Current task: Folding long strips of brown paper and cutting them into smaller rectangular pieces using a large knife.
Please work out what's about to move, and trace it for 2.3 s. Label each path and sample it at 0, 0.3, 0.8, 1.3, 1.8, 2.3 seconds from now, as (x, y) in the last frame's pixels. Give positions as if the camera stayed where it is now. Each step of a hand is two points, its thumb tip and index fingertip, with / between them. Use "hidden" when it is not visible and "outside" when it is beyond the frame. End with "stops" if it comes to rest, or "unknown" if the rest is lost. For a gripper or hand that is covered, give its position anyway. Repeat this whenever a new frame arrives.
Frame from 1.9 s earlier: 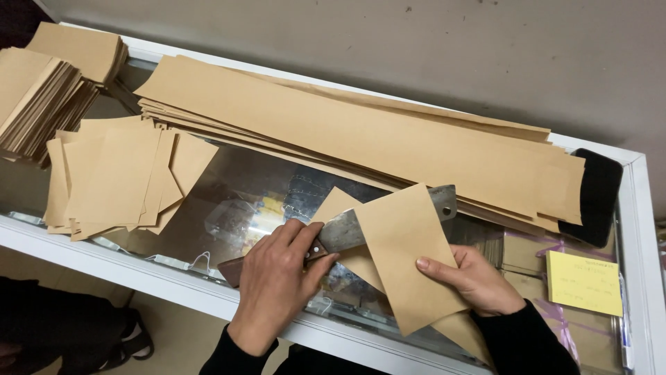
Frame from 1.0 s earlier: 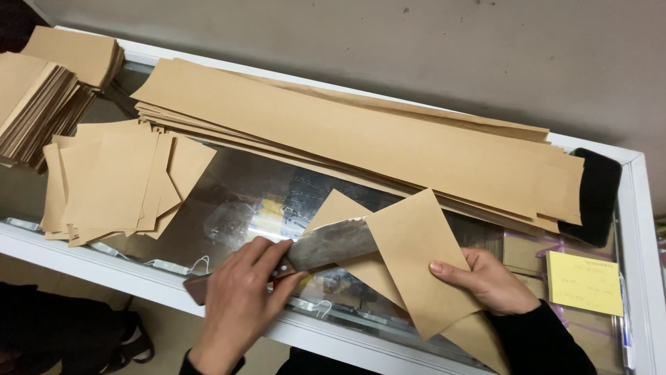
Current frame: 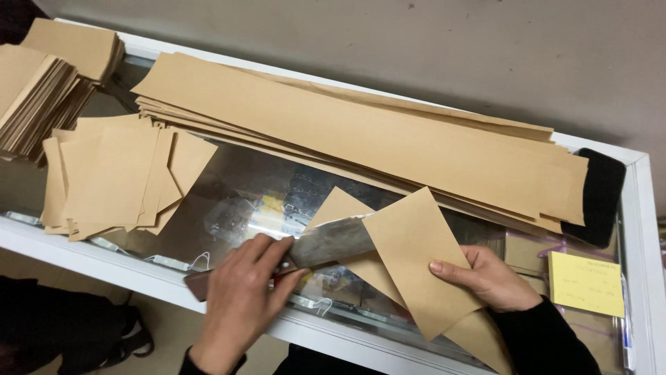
large knife with wooden handle: (307, 249) (336, 246) (297, 251) (329, 252) (295, 246) (246, 204)
folded brown paper piece: (423, 262) (400, 270) (413, 273) (401, 283) (407, 289) (386, 273)
left hand: (307, 275)/(292, 239) (335, 265)/(323, 236) (296, 273)/(281, 238) (328, 271)/(320, 240) (292, 268)/(280, 237) (251, 229)/(228, 210)
right hand: (432, 268)/(423, 275) (410, 274)/(401, 278) (426, 276)/(420, 281) (412, 287)/(402, 288) (418, 293)/(414, 297) (402, 284)/(391, 287)

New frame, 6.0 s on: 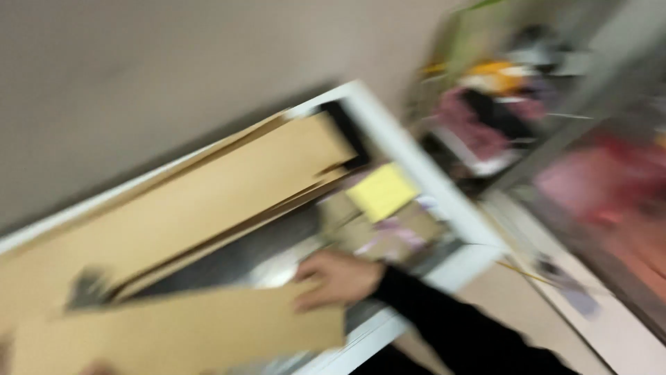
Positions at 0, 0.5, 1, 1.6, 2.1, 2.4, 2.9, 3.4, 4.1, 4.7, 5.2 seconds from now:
brown paper strip: (182, 331) (195, 317) (247, 301) (249, 301) (249, 305) (248, 305) (249, 304) (249, 304) (248, 305) (249, 304) (239, 308)
right hand: (295, 307)/(298, 294) (286, 274)/(289, 277) (295, 271)/(294, 278) (289, 279)/(297, 283) (292, 277)/(300, 284) (291, 277)/(300, 284) (291, 277)/(302, 285) (290, 277)/(301, 285) (289, 276)/(300, 286) (291, 275)/(299, 284) (274, 257)/(281, 243)

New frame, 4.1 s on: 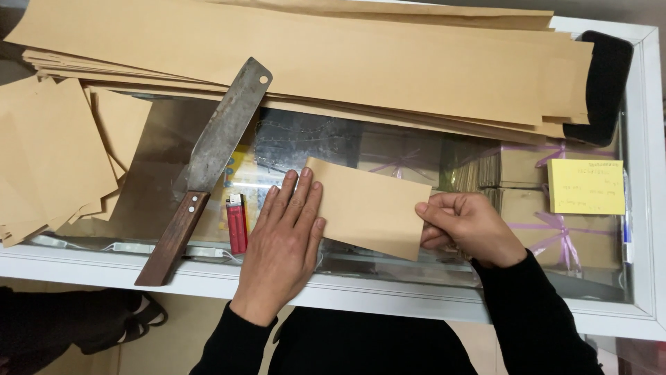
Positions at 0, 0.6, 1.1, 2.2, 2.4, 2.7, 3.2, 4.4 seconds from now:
red lighter: (236, 224) (236, 224) (236, 224) (242, 221) (240, 202) (280, 192) (299, 128) (276, 200)
left hand: (323, 221)/(319, 180) (322, 222)/(319, 181) (320, 223)/(316, 181) (251, 231)/(237, 196) (263, 205)/(245, 198) (288, 196)/(293, 185) (299, 138)/(301, 120) (278, 210)/(284, 188)
right hand: (417, 206)/(422, 222) (416, 207)/(418, 220) (426, 181)/(433, 169) (301, 243)/(303, 197) (303, 243)/(303, 197) (306, 244)/(302, 196) (309, 240)/(302, 194) (310, 244)/(309, 196)

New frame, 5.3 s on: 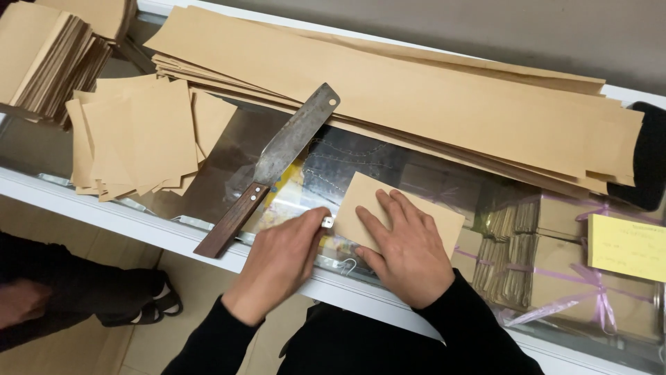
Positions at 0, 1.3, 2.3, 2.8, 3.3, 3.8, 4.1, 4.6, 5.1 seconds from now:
large knife with wooden handle: (268, 168) (268, 168) (269, 172) (322, 204) (323, 203) (327, 203) (364, 207) (371, 199) (357, 208)
brown paper strip: (399, 219) (417, 249) (452, 211) (486, 208) (485, 210) (476, 210) (448, 216) (441, 222) (450, 222)
left hand: (318, 232)/(325, 219) (372, 229)/(374, 226) (272, 198)/(248, 171) (313, 232)/(297, 205) (313, 232)/(297, 201) (317, 230)/(301, 202) (360, 231)/(343, 204) (366, 223)/(349, 194) (353, 230)/(335, 202)
right hand: (355, 249)/(360, 208) (435, 245)/(434, 210) (462, 218)/(446, 225) (494, 217)/(476, 223) (495, 218)/(477, 220) (486, 221)/(468, 221) (457, 230)/(441, 227) (450, 234)/(433, 231) (463, 235)/(446, 236)

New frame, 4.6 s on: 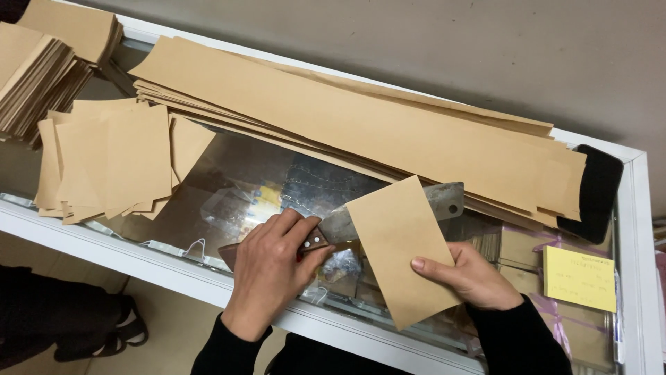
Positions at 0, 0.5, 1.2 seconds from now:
large knife with wooden handle: (339, 227) (326, 235) (336, 234)
left hand: (332, 252)/(316, 222) (319, 258)/(303, 229) (330, 253)/(315, 230)
right hand: (412, 263)/(398, 260) (425, 264)/(411, 265) (412, 267)/(399, 266)

